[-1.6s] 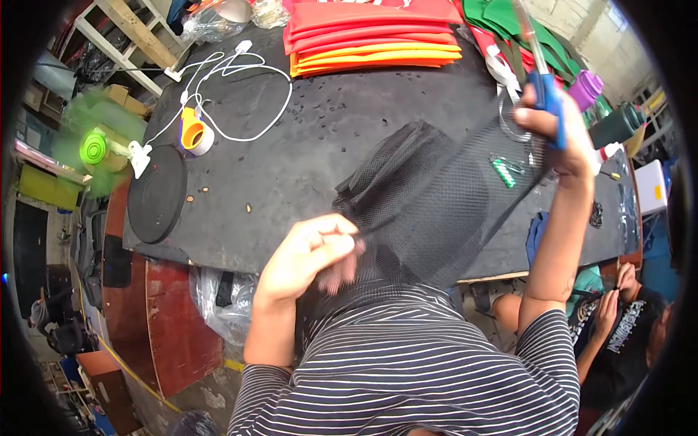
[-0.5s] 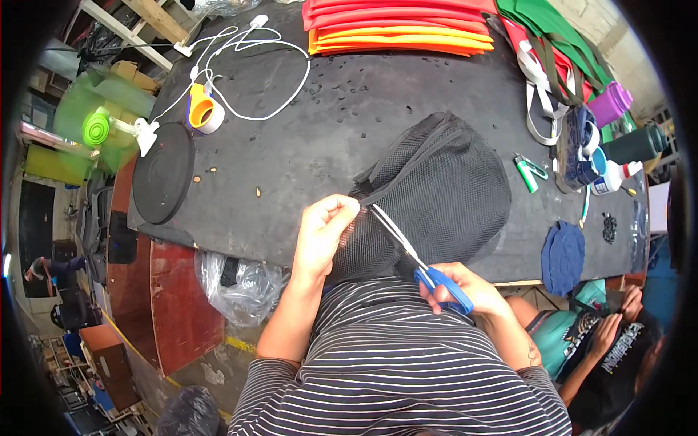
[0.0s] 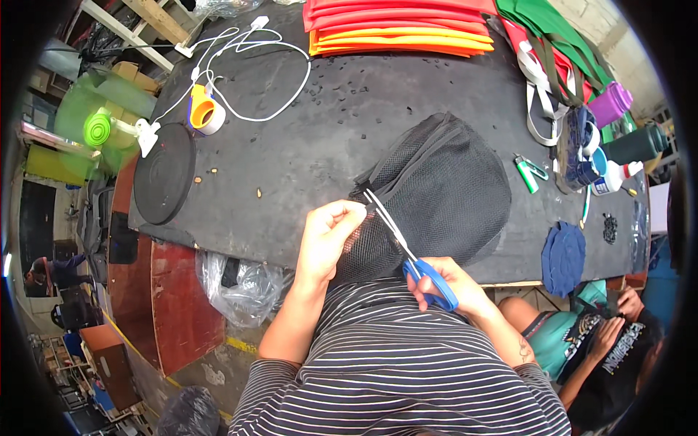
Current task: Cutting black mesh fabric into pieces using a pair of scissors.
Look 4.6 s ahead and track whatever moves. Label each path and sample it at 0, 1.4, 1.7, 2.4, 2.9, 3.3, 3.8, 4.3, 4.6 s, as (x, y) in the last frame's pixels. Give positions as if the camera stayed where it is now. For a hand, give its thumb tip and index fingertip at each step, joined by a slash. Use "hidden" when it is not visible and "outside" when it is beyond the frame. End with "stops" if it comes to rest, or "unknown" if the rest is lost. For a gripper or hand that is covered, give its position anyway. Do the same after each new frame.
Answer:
blue-handled scissors: (412, 259) (433, 100) hidden (584, 90) (632, 98) (643, 96) (619, 70) (638, 113) (510, 113)
black mesh fabric: (393, 229) (401, 241) (497, 164) (458, 225) (486, 230) (503, 219) (496, 205) (453, 284) (418, 228)
left hand: (362, 210)/(366, 213) (379, 151)/(376, 147) (386, 227)/(389, 213) (367, 244)/(374, 236) (364, 263)/(364, 247) (381, 263)/(391, 253) (416, 203)/(423, 192) (383, 257)/(385, 267) (360, 214)/(358, 219)
right hand: (414, 284)/(414, 290) (395, 178)/(404, 152) unknown

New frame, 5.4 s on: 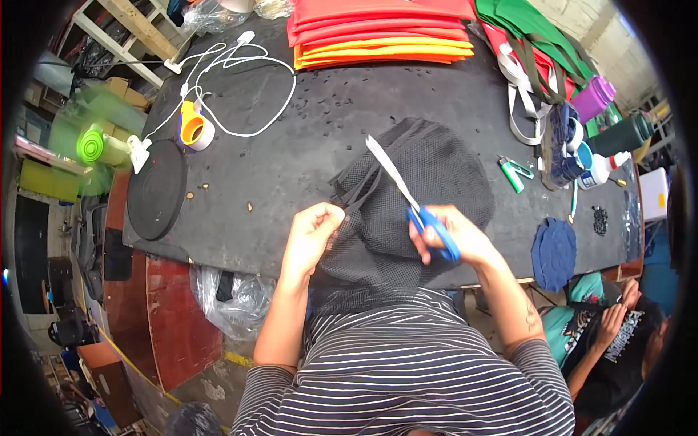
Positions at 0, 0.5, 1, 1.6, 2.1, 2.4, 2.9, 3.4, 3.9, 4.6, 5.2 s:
blue-handled scissors: (416, 208) (407, 262) (398, 247) (394, 254) (393, 251) (409, 183) (594, 45) (552, 88) (444, 193) (391, 252) (393, 254)
black mesh fabric: (382, 245) (384, 243) (376, 250) (369, 256) (360, 265) (366, 264) (448, 208) (422, 221) (375, 222) (318, 279) (316, 286)
left hand: (342, 214)/(347, 217) (341, 211)/(349, 213) (340, 211)/(352, 213) (337, 208)/(345, 211) (339, 213)/(345, 215) (371, 201)/(372, 196) (388, 241)/(387, 224) (352, 232)/(354, 237) (339, 210)/(341, 213) stops
right hand: (418, 236)/(420, 239) (414, 285)/(411, 289) (400, 266)/(403, 275) (395, 286)/(398, 280) (389, 278)/(398, 278) (375, 236)/(386, 205) (573, 72)/(561, 48) (531, 125)/(531, 106) (441, 221)/(437, 224) (392, 276)/(398, 280) (390, 279)/(399, 281)

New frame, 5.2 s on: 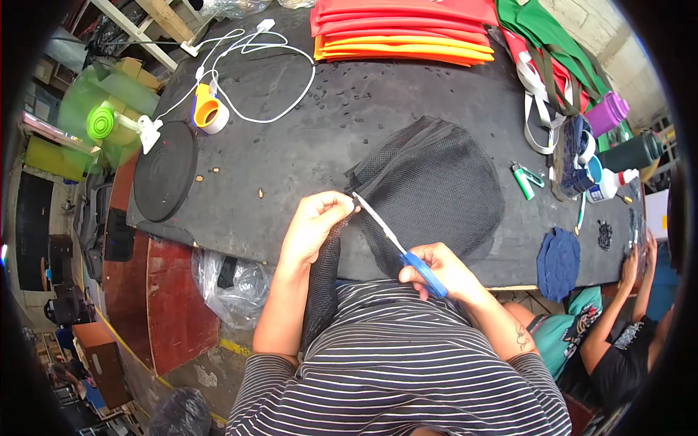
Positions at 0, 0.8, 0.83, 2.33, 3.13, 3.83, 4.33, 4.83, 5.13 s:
blue-handled scissors: (402, 251) (443, 199) (446, 198) (410, 162) (558, 109) (508, 120) (558, 47) (590, 74) (456, 84)
black mesh fabric: (324, 278) (322, 271) (321, 272) (348, 258) (387, 200) (388, 195) (415, 191) (469, 314) (412, 220)
left hand: (352, 203)/(357, 206) (330, 190)/(338, 199) (328, 189)/(336, 198) (389, 167)/(385, 163) (354, 194)/(359, 175) (332, 221)/(332, 211) (392, 241)/(384, 213) (378, 345)/(382, 315) (357, 223)/(362, 233)
right hand: (399, 275)/(406, 278) (446, 210)/(432, 231) (452, 206)/(436, 229) (363, 211)/(373, 177) (555, 126)/(545, 108) (487, 147)/(497, 132) (540, 89)/(550, 65) (589, 133)/(583, 97) (456, 115)/(472, 103)

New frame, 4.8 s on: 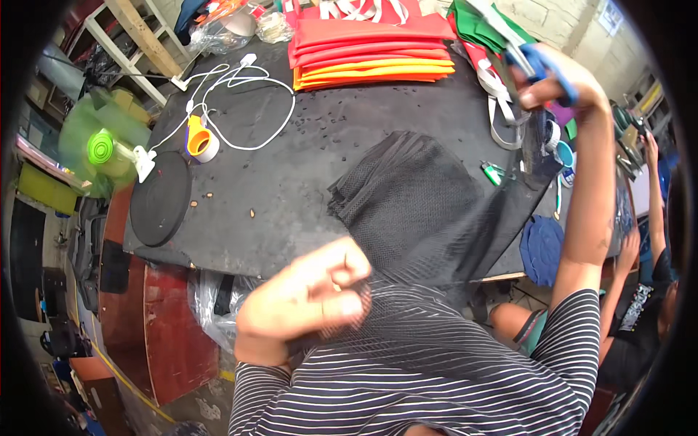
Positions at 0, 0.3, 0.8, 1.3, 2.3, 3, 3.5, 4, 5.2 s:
blue-handled scissors: (523, 57) (416, 96) (418, 240) (399, 250) (394, 240) (445, 79) (556, 53) (472, 44) (537, 13)
black mesh fabric: (442, 278) (389, 221) (380, 236) (369, 245) (358, 252) (384, 212) (407, 196) (375, 197) (421, 180)
left hand: (359, 309)/(361, 284) (338, 228)/(344, 237) (346, 218)/(350, 220) (336, 220)/(347, 221) (333, 218)/(343, 219) (364, 205)/(366, 206) (342, 232)/(329, 218) (321, 215)/(321, 195) (146, 336)/(137, 335)
right hand: (530, 108)/(522, 79) (420, 124)/(433, 111) (424, 263)/(426, 265) (402, 270)/(405, 275) (395, 263)/(402, 266) (419, 129)/(424, 109) (530, 86)/(531, 70) (456, 75)/(458, 63) (535, 16)/(519, 4)

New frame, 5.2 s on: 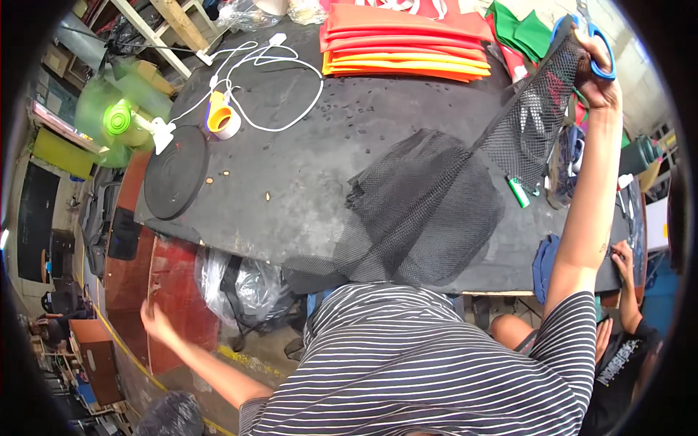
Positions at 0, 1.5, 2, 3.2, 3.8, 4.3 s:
blue-handled scissors: (585, 33) (511, 78) (455, 156) (405, 245) stops
black mesh fabric: (447, 185) (424, 210) (399, 238) (378, 250) (376, 252) (371, 254)
left hand: (152, 302)/(143, 299) (352, 233)/(358, 235) (367, 207)/(370, 212) (359, 206)/(367, 213) stops
right hand: (583, 36)/(567, 20) (493, 116)/(499, 102) (443, 171)/(444, 174) (404, 263)/(407, 272) stops

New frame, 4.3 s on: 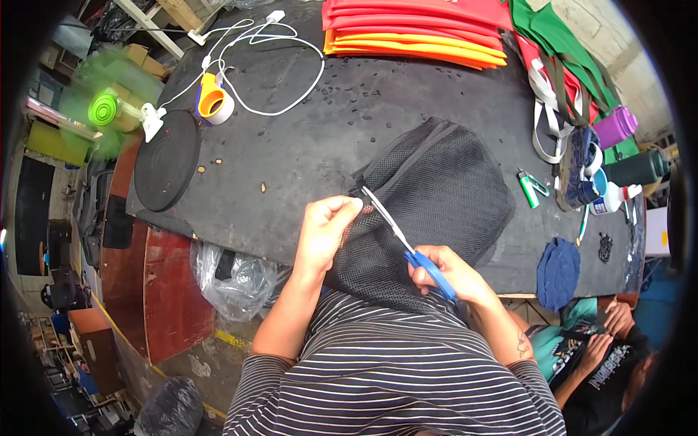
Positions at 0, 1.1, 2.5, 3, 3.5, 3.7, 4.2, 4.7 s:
blue-handled scissors: (411, 251) (576, 80) (493, 204) (538, 165) (547, 167) (530, 199) (475, 152) (427, 269)
black mesh fabric: (376, 259) (441, 199) (407, 217) (426, 210) (433, 212) (430, 214) (416, 209) (395, 217)
left hand: (358, 203)/(368, 208) (401, 227)/(406, 209) (356, 192)/(363, 195) (375, 210)/(395, 184) (375, 212)/(399, 189) (361, 219)/(384, 198) (370, 213)/(375, 190) (366, 207)/(367, 211)
right hand: (408, 275)/(412, 275) (544, 102)/(543, 79) (471, 234)/(490, 220) (509, 195)/(524, 182) (516, 202)/(532, 184) (514, 227)/(527, 213) (454, 169)/(461, 168) (427, 297)/(429, 296)

